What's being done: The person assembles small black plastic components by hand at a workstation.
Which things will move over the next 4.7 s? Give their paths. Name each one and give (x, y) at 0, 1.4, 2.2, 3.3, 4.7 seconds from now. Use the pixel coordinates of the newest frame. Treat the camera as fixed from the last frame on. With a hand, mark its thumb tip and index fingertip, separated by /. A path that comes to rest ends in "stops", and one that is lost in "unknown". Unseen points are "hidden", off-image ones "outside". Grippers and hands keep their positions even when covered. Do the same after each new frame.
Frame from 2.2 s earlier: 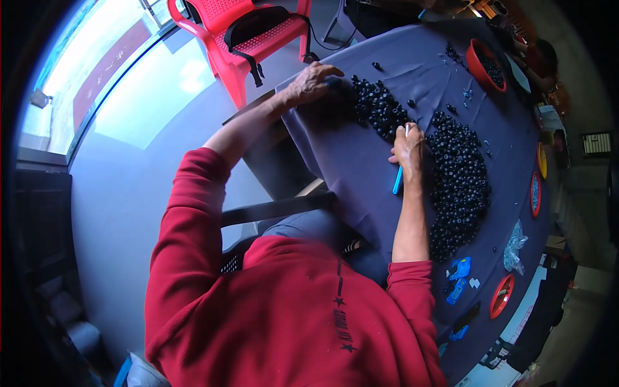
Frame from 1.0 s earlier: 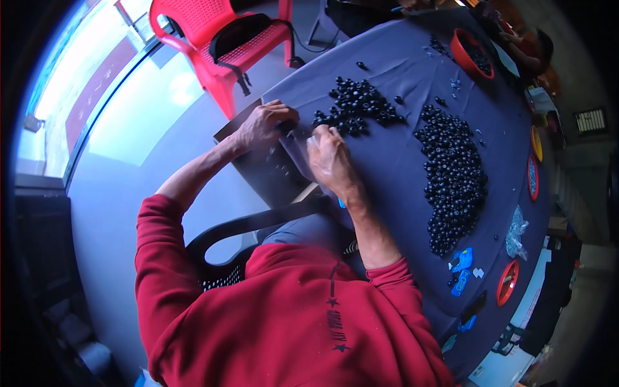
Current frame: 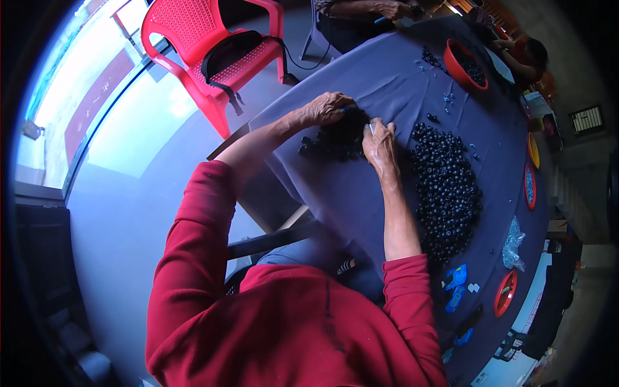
blue-handled trimming knife: (372, 130) (326, 143) (297, 138) (385, 243) (377, 250)
small pile of black plastic parts: (337, 137) (352, 123) (294, 135) hidden hidden
open brown cardboard box: (263, 193) (263, 193) (263, 193) (255, 176) (249, 171)
left hand: (341, 112)/(355, 103) (267, 169)/(277, 159) (253, 136)/(254, 134) (265, 210)/(268, 207) (240, 201)/(242, 201)
right hand: (366, 128)/(369, 123) (326, 143)/(328, 137) (300, 139)/(303, 132) (380, 236)/(383, 234) (369, 240)/(370, 238)

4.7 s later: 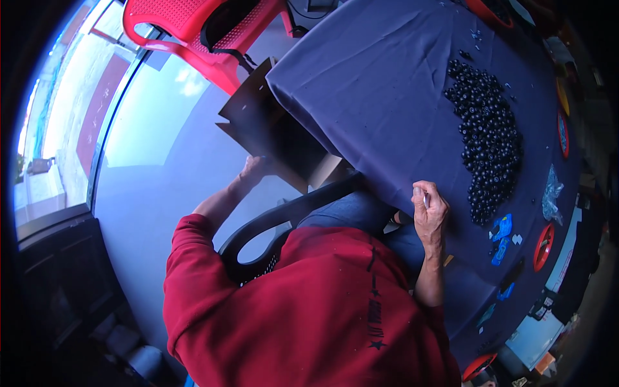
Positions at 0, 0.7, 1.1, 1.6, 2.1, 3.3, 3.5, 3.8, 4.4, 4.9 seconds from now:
blue-handled trimming knife: (427, 200) (440, 211) (454, 219) (487, 215) (445, 196) (451, 193) (443, 193) (440, 197) (444, 199) (445, 198)
large pile of black plastic parts: (488, 138) (488, 138) (481, 141) (485, 141) (485, 145) (489, 145) (492, 147) (492, 149) (494, 148) (484, 150)
left hand: (270, 164)/(273, 163) (326, 139)/(326, 138) (456, 62)/(462, 55) (476, 84)/(476, 75) (470, 96)/(469, 87) (482, 64)/(474, 73) (483, 65)/(479, 77) (479, 71)/(477, 81) (507, 77)/(504, 77) (487, 92)/(493, 93)
right hand: (417, 190)/(418, 188) (439, 215)/(437, 207) (460, 215)/(451, 212) (487, 193)/(487, 192) (446, 169)/(443, 162) (449, 177)/(437, 162) (438, 178)/(426, 165) (438, 182)/(428, 179) (445, 179)/(433, 165) (446, 179)/(432, 169)

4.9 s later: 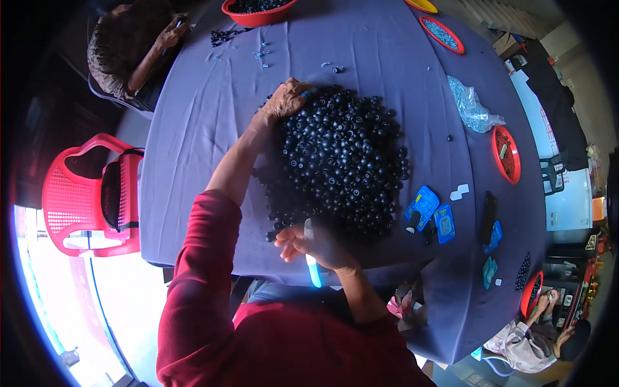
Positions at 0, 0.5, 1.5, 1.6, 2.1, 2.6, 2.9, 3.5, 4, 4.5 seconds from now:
blue-handled trimming knife: (311, 253) (313, 253) (334, 291) (335, 302) (360, 360) (362, 364) (360, 368) (361, 375) (353, 366) (353, 368)
small black plastic part: hidden hidden hidden hidden (345, 302) (336, 359) (338, 353) (340, 365) (336, 363) (342, 368)
left hand: (304, 95)/(315, 87) (305, 112)/(312, 103) (244, 202)/(248, 197) (248, 199)/(252, 195) (335, 306)/(350, 294) (322, 363)/(340, 353) (330, 358)/(344, 346) (336, 371)/(344, 358) (330, 365)/(336, 360) (330, 371)/(344, 362)
right hand: (296, 240)/(281, 239) (299, 237)/(285, 231) (350, 264)/(318, 262) (350, 279)/(321, 276) (370, 357)/(355, 345) (365, 371)/(361, 357) (363, 375)/(360, 361) (363, 382)/(362, 367) (357, 373)/(359, 361) (357, 375)/(359, 363)

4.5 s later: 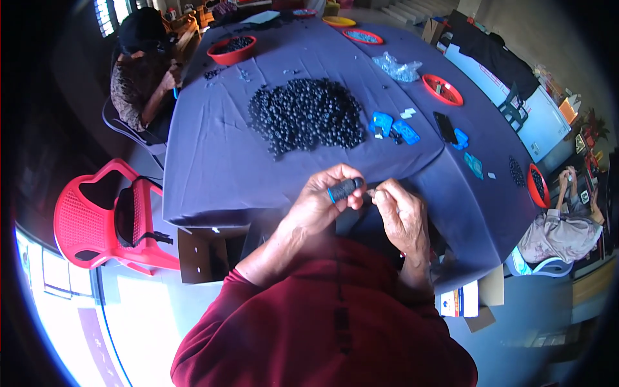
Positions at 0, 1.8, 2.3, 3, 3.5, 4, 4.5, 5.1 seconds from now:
blue-handled trimming knife: (374, 194) (360, 194) (367, 192) (372, 190) (359, 187) (363, 183) (359, 189) (357, 190)
small black plastic part: (359, 182) (356, 188) (350, 193) (325, 157) (200, 162) (201, 168) stops
small black plastic part: hidden hidden hidden hidden hidden hidden (292, 159) (337, 183)
left hand: (349, 183)/(359, 180) (343, 186)/(357, 188) (344, 188)/(358, 190) (316, 163)/(324, 157) (197, 164)/(195, 160) (268, 159)/(261, 153) (288, 161)/(292, 156) (316, 187)/(344, 177)
right hand: (379, 191)/(379, 196) (367, 194)/(369, 200) (374, 193)/(375, 197) (376, 189)/(378, 192) (361, 187)/(366, 191) (366, 181)/(370, 187) (362, 182)/(359, 189) (361, 191)/(363, 194)

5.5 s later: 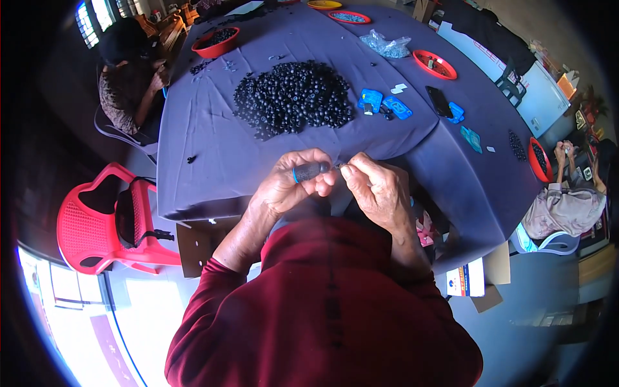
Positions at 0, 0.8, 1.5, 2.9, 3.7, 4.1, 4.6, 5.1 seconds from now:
blue-handled trimming knife: (342, 166) (338, 170) (330, 177) (345, 158) (339, 162) (344, 162) (357, 161) (359, 140)
small black plastic part: (325, 167) (328, 174) (320, 169) (199, 157) stops
small black plastic part: hidden hidden hidden hidden (301, 143) (326, 160) (340, 161) (376, 128)
left hand: (309, 166)/(328, 164) (313, 172)/(331, 172) (299, 174)/(326, 168) (255, 136)/(252, 131) (290, 143)/(302, 135) (317, 163)/(329, 156) (326, 165)/(327, 140) (312, 156)/(316, 153)
right hand: (348, 167)/(353, 171) (342, 172)/(353, 180) (334, 177)/(339, 181) (347, 159)/(349, 162) (343, 162)/(345, 166) (346, 163)/(347, 167) (346, 165)/(346, 153) (353, 147)/(355, 139)

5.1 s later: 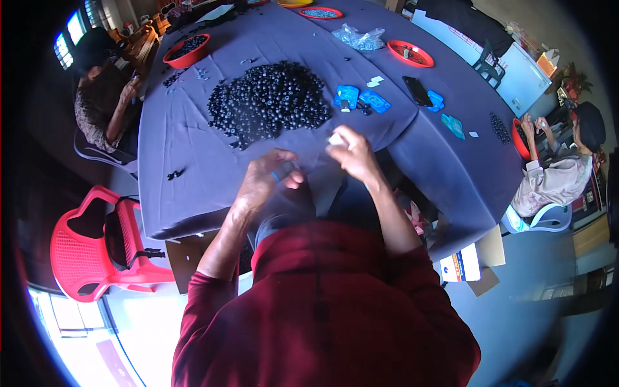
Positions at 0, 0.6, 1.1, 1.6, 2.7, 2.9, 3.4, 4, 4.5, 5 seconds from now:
blue-handled trimming knife: (338, 140) (384, 117) (375, 146) (320, 152) (322, 165) (323, 165) (322, 165) (315, 177) (325, 161) (313, 166)
small black plastic part: (354, 126) (371, 107) hidden hidden hidden hidden hidden hidden hidden hidden
small black plastic part: hidden hidden hidden (258, 135) (310, 166) (311, 166) (311, 167) (302, 167) hidden hidden
left hand: (291, 163)/(294, 158) (236, 175)/(240, 167) (233, 148)/(234, 139) (251, 135)/(259, 132) (299, 168)/(316, 164) (300, 170)/(317, 165) (294, 175)/(318, 164) (285, 170)/(307, 165) (201, 149)/(203, 145) (181, 153)/(177, 151)
right hand: (332, 148)/(333, 140) (371, 100)/(377, 100) (375, 118)/(367, 121) (326, 146)/(320, 155) (326, 167)/(336, 175) (327, 168)/(335, 175) (324, 169)/(334, 175) (322, 176)/(326, 179) (327, 163)/(329, 163) (318, 168)/(322, 167)

